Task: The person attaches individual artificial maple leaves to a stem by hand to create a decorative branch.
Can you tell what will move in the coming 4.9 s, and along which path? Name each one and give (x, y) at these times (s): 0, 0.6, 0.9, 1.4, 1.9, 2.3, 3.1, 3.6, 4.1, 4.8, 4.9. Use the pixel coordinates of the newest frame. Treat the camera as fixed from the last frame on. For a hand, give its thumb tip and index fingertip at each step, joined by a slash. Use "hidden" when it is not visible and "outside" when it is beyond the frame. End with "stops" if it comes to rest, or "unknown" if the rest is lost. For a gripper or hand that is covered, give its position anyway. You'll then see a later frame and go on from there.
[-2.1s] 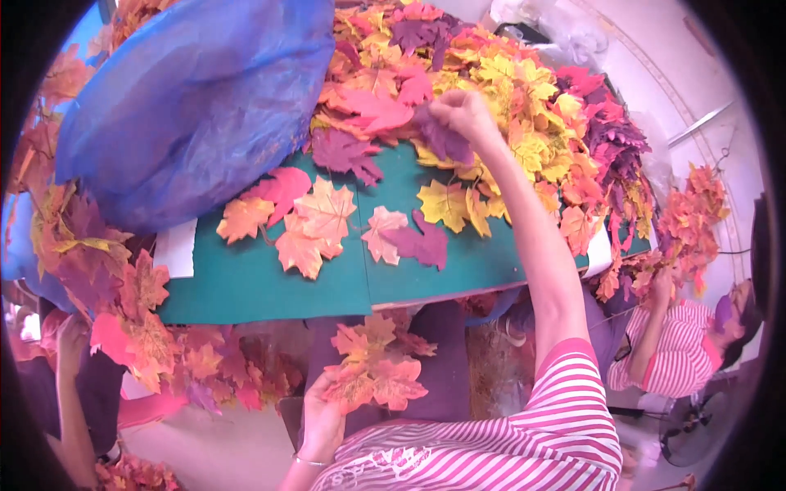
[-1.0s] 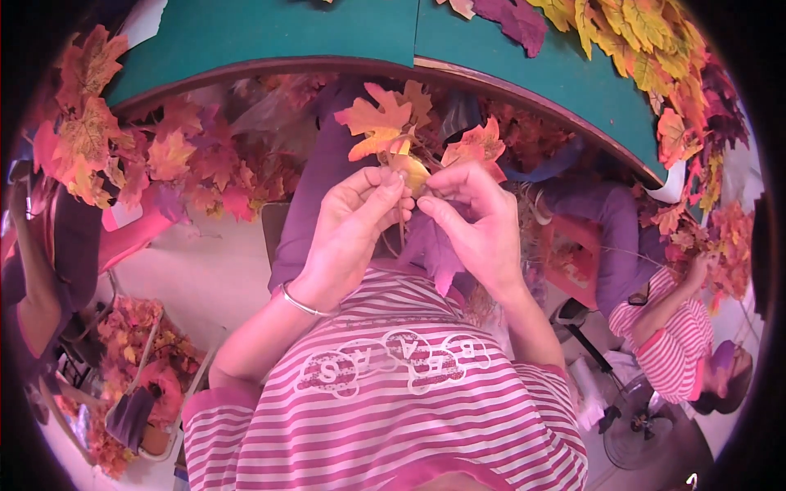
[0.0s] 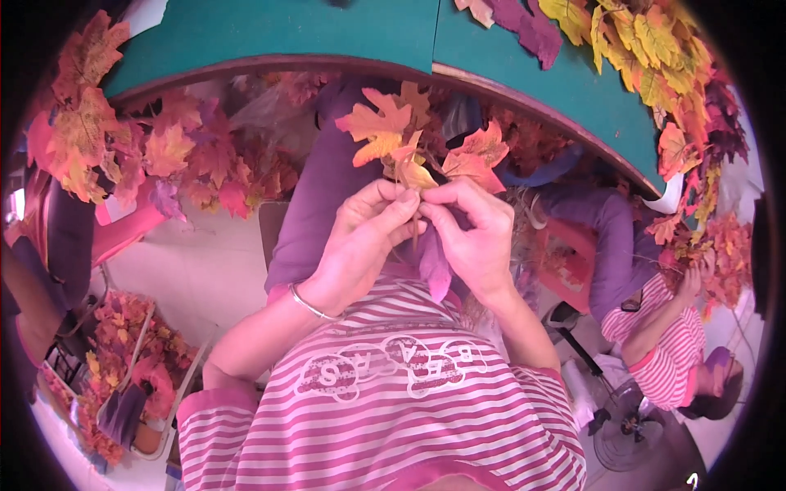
artificial maple branch: (411, 141) (399, 157) (390, 151) (360, 158) (370, 131) (388, 135) (411, 132) (406, 132) (399, 130) (356, 137) (338, 139)
purple maple leaf: (434, 260) (400, 238) (378, 225) (366, 213) (386, 199) (410, 180) (427, 178) (425, 175) (423, 176) hidden hidden
orange maple leaf: hidden hidden hidden hidden hidden (412, 244) (435, 244) (425, 240) (424, 241) (404, 201) (373, 174)
left hand: (406, 196)/(413, 199) (370, 192)/(374, 183) (357, 199)/(357, 178) (343, 191)/(340, 172) (356, 184)/(359, 182) (381, 193)/(389, 190) (399, 187)/(409, 182) (401, 186)/(409, 180) (405, 188)/(410, 181) (358, 194)/(378, 192) (327, 175)/(348, 169)
right hand: (427, 206)/(431, 197) (457, 21)/(457, 3) unknown

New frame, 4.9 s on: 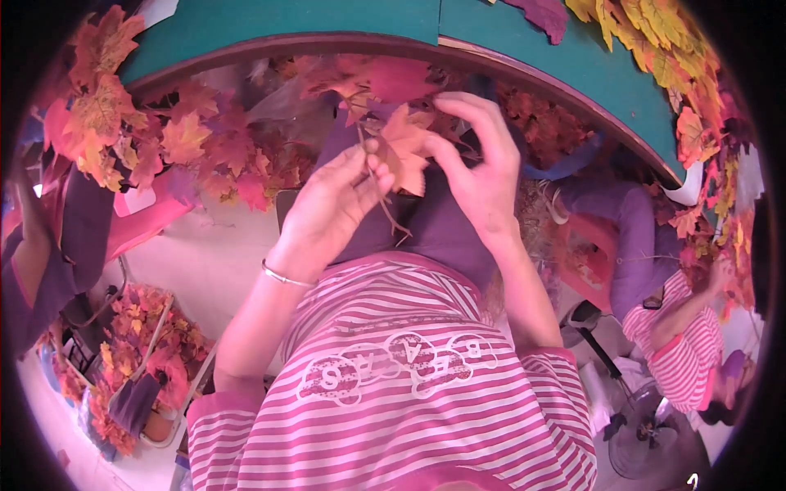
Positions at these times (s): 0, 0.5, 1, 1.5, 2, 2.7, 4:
artificial maple branch: (366, 113) (364, 102) (401, 117) (382, 106) (385, 131) (396, 111) (395, 126)
orange maple leaf: (403, 147) (394, 86) (439, 150) (393, 104) (412, 181) hidden hidden
left hand: (355, 149)/(376, 145) (338, 103)/(351, 97) (396, 163)/(409, 135) (347, 103)/(360, 89) (379, 176)/(387, 165) (376, 203)/(381, 179) (359, 177)/(357, 172)
right hand: (432, 132)/(447, 107) (429, 184)/(417, 195) (415, 231)/(412, 242) (461, 185)/(433, 193) (477, 166)/(469, 155) (407, 161)/(407, 141) unknown

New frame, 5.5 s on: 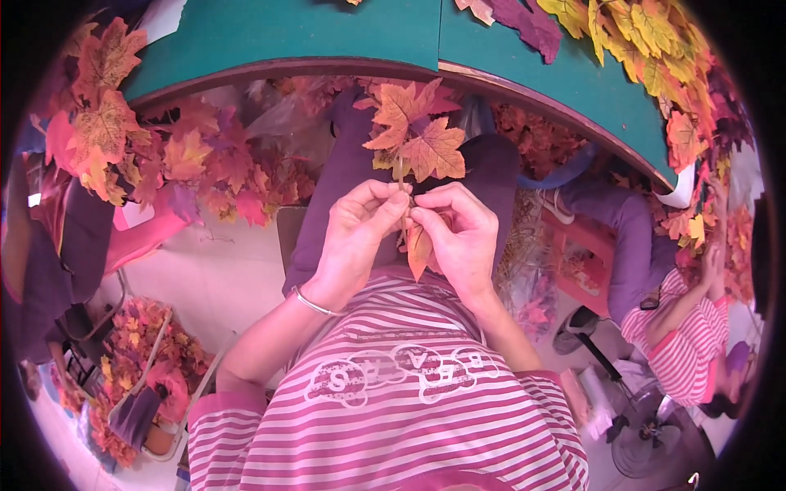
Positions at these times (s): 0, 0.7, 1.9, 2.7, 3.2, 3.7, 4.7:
artificial maple branch: (408, 137) (407, 131) (368, 151) (378, 137) (375, 135) (373, 131) (381, 125)
coral orange maple leaf: (418, 248) (421, 141) (371, 177) hidden hidden hidden hidden
pale pink maple leaf: (475, 9) (475, 9) (466, 6) (401, 249) (406, 241) (404, 238) (421, 226)
left hand: (398, 196)/(404, 191) (392, 204)/(413, 199) (337, 184)/(355, 158) (383, 191)/(389, 194) (387, 182)/(391, 183) (382, 176)/(388, 180) (394, 162)/(402, 163)
right hand: (415, 210)/(420, 203) (415, 187)/(415, 173) outside (406, 219)/(417, 207) (415, 205)/(415, 193) (410, 201)/(413, 189) (425, 186)/(429, 175)

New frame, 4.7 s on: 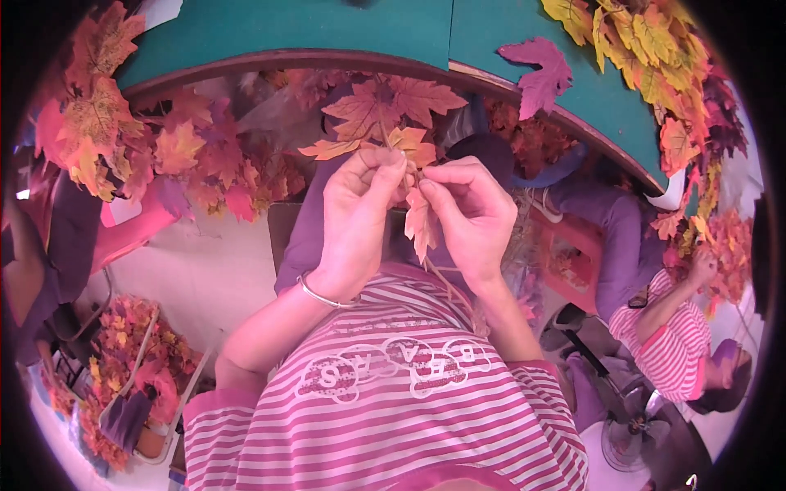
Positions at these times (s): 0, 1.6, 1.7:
artificial maple branch: (383, 123) (327, 155) (326, 157)
pale pink maple leaf: (419, 223) (299, 176) (300, 177)
left hand: (395, 160)/(402, 161) (301, 196)/(296, 179) (301, 198)/(297, 181)
right hand: (424, 184)/(428, 174) (685, 128)/(691, 134) (684, 125)/(690, 130)

